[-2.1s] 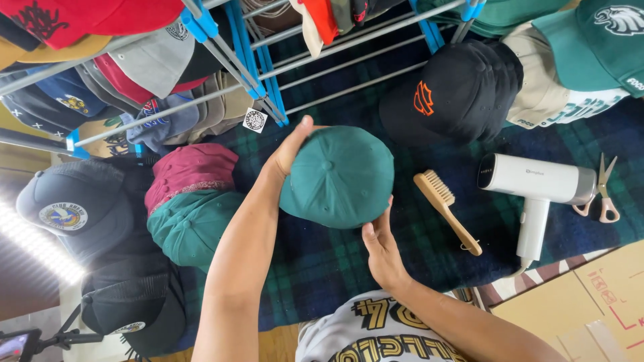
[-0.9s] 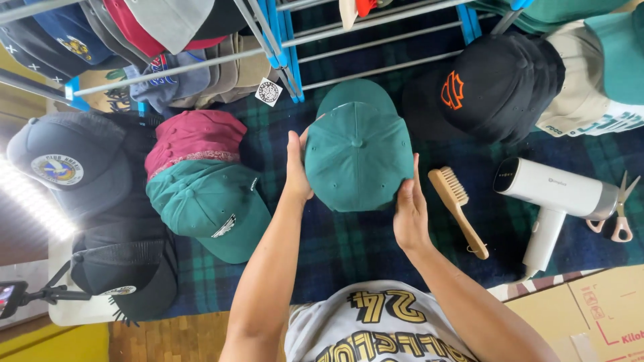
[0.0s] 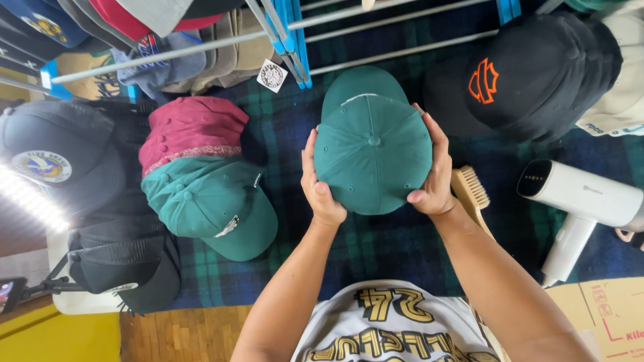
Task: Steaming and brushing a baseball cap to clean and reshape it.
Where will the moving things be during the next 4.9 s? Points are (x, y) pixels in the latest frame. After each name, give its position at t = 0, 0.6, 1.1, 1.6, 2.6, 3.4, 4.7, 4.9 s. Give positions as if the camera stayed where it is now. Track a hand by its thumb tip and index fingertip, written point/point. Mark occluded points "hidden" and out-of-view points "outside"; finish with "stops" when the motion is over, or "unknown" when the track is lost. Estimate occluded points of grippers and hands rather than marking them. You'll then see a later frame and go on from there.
green baseball cap with eagle logo: (371, 146) (374, 143) (388, 154) (407, 154) stops
white handheld steamer: (586, 201) (586, 201) (586, 201) (590, 202) (467, 229) (469, 200) (500, 140) (505, 139)
left hand: (315, 190)/(312, 130) (314, 181)/(313, 131) (322, 216)/(299, 155) (399, 201)/(378, 143) (391, 164)/(399, 119) (394, 165)/(400, 120) (386, 166)/(393, 117) (385, 165)/(396, 117)
right hand: (410, 209)/(428, 112) (430, 196)/(430, 113) (562, 230)/(613, 227) (551, 244)/(570, 227) (441, 249)/(438, 270) (445, 227)/(448, 218) (499, 174)/(485, 175) (503, 172)/(486, 178)

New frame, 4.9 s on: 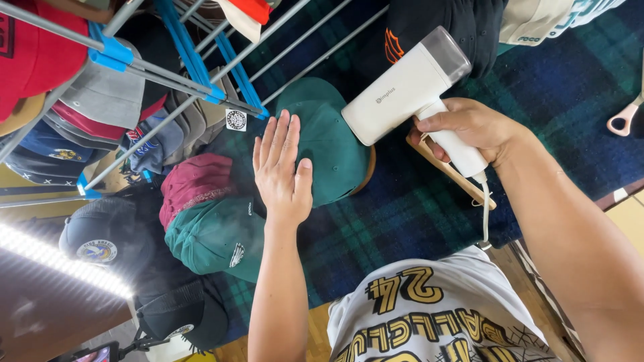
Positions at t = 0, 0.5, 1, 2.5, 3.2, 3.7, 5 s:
green baseball cap with eagle logo: (326, 141) (322, 143) (305, 142) (313, 146) (305, 151) stops
white handheld steamer: (411, 93) (413, 99) (383, 114) (428, 147) (418, 194) (387, 154) (343, 137)
left hand: (302, 158)/(297, 117) (303, 159)/(295, 118) (292, 169)/(281, 118) (287, 166)/(276, 134) (303, 211)/(254, 172) (312, 212)/(280, 182) (313, 211)/(281, 182)
right hand: (416, 122)/(411, 133) (417, 128)/(413, 135) (384, 169)/(385, 157) (422, 183)/(417, 175) (401, 219)/(393, 230) (395, 187)/(393, 185) (350, 179)/(380, 193)

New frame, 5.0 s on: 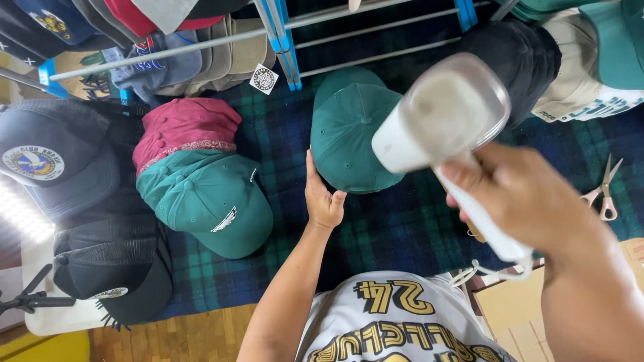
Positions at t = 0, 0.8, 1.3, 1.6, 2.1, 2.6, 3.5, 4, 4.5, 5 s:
green baseball cap with eagle logo: (352, 131) (358, 132) stops
white handheld steamer: (443, 126) (479, 180) (460, 192) (457, 191) (468, 149) (492, 115) (440, 79) (473, 93) (472, 156) (473, 185)
right hand: (446, 165)/(453, 190) (444, 207)/(442, 225) (430, 217)/(427, 211) (427, 217)/(427, 211) (449, 184)/(447, 175) (489, 158)/(496, 177) (448, 130)/(467, 94) (481, 115)/(471, 120) (471, 178)/(458, 172) (461, 202)/(441, 213)

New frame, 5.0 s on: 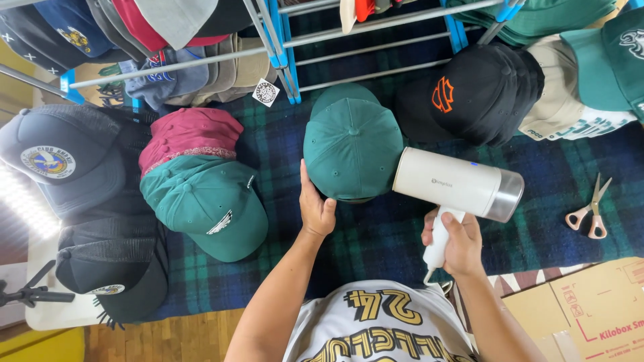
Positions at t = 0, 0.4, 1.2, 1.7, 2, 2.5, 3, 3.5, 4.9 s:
green baseball cap with eagle logo: (352, 143) (352, 144) (354, 143) (353, 140) (356, 136) (349, 137) (339, 147) (356, 136) (349, 139)
white handheld steamer: (456, 191) (443, 210) (539, 196) (535, 187) stops
wooden brush: (447, 203) (447, 203) (447, 203) (447, 203) (448, 190) (416, 166) (426, 139) (421, 117) (320, 81)
left hand: (332, 202)/(301, 162) (332, 203)/(300, 163) (333, 200)/(307, 162) (333, 196)/(313, 161) (340, 190)/(321, 154) (344, 193)/(327, 158) (322, 201)/(309, 167) (363, 183)/(341, 142) (326, 193)/(299, 152)
right hand: (445, 208)/(427, 219) (420, 226)/(409, 237) (523, 215)/(518, 213) (521, 200)/(537, 223) (430, 216)/(457, 192) (415, 189)/(421, 169) (433, 160)/(430, 143) (430, 132)/(423, 117) (341, 75)/(334, 73)

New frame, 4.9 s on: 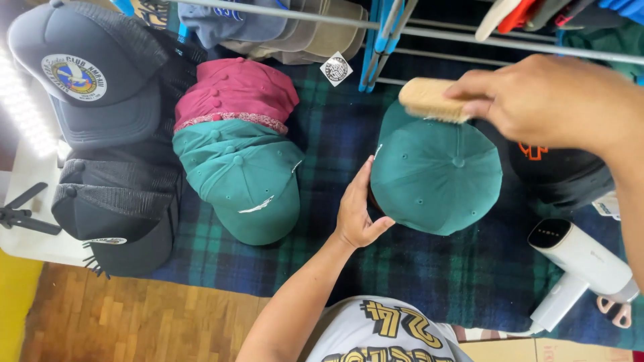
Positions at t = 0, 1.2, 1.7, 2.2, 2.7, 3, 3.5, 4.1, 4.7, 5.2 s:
green baseball cap with eagle logo: (436, 169) (436, 164) (432, 162) (434, 164) (423, 165) (428, 167) (426, 168) (423, 166) (422, 162) (436, 159)
wooden brush: (443, 102) (428, 234) (426, 245) (443, 248) (506, 196) (486, 199) (489, 136) (490, 225) hidden hidden
left hand: (392, 220)/(369, 161) (370, 200)/(368, 164) (366, 196)/(366, 162) (391, 230)/(363, 162) (407, 231)/(361, 163) (412, 228)/(369, 160) (409, 225)/(370, 160) (366, 176)/(364, 150) (381, 125)/(387, 119) (389, 119)/(394, 114)
right hand: (470, 104)/(452, 94) (457, 260)/(428, 242) (440, 274)/(421, 256) (439, 272)/(439, 265) (508, 222)/(511, 207) (489, 210)/(485, 194) (499, 143)/(486, 135) (478, 253)/(480, 232) (473, 135)/(463, 121) (490, 134)/(483, 115)

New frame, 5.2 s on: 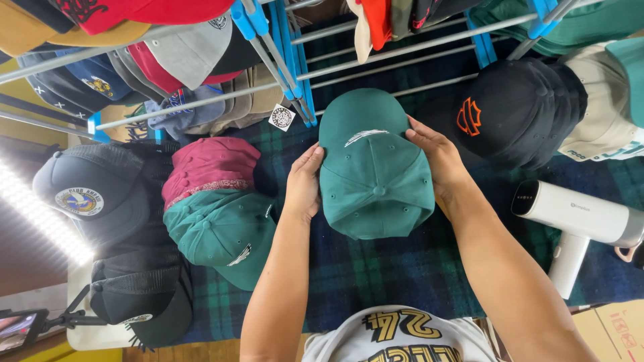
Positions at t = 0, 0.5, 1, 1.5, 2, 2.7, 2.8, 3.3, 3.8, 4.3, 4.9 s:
green baseball cap with eagle logo: (374, 166) (393, 189) (389, 228) (402, 183) (414, 217) (407, 211) (406, 222) (397, 211) (385, 193) (394, 205) (398, 180)
left hand: (322, 147)/(329, 139) (336, 152)/(355, 142) (407, 191)/(408, 136) (378, 174)/(364, 125) (407, 238)/(423, 207) (426, 192)/(425, 195) (425, 198)/(422, 202) (381, 176)/(386, 167) (323, 142)/(319, 157) (326, 145)/(335, 143) (317, 140)/(330, 135)
right hand: (402, 132)/(398, 116) (445, 151)/(436, 123) (453, 237)/(478, 253) (435, 257)/(433, 219) (422, 260)/(428, 239) (452, 255)/(449, 218) (506, 222)/(505, 178) (462, 156)/(458, 153) (441, 128)/(433, 122) (504, 105)/(434, 114) (471, 141)/(432, 132)

